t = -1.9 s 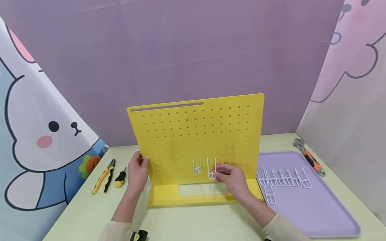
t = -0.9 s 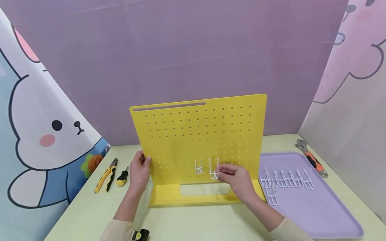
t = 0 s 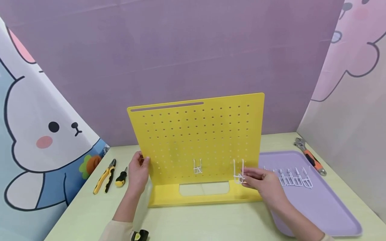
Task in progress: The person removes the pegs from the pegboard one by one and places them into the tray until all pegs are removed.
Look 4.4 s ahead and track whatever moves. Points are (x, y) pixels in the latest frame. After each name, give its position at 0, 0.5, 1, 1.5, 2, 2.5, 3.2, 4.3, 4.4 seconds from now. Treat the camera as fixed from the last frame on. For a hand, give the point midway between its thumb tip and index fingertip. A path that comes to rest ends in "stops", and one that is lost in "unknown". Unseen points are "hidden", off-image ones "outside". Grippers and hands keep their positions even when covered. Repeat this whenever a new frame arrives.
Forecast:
white wire peg hook: (239, 175) (259, 177) (279, 181) (284, 189) (283, 199) stops
right hand: (243, 174) (263, 176) (283, 180) (290, 189) (286, 197) (285, 197) (285, 177) (223, 167) (218, 168)

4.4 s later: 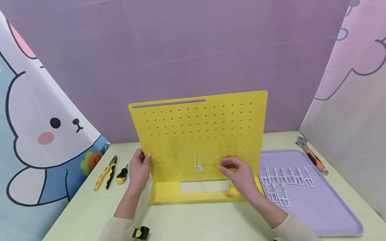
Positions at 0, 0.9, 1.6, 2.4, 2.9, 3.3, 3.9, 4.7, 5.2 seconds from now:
white wire peg hook: (199, 165) (199, 165) (199, 165) (196, 165) (209, 167) (210, 167) (227, 168) (264, 175) (282, 177)
right hand: (219, 166) (200, 166) (199, 165) (197, 164) (210, 166) (211, 166) (229, 167) (266, 171) (284, 173)

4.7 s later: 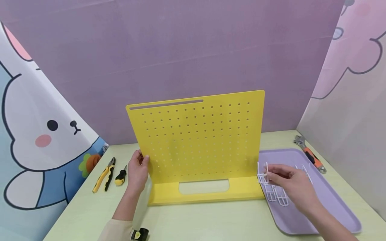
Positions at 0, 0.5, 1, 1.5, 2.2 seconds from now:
white wire peg hook: (263, 174) (280, 176) (290, 179) (294, 188) (292, 193)
right hand: (265, 170) (283, 172) (293, 177) (296, 187) (292, 190)

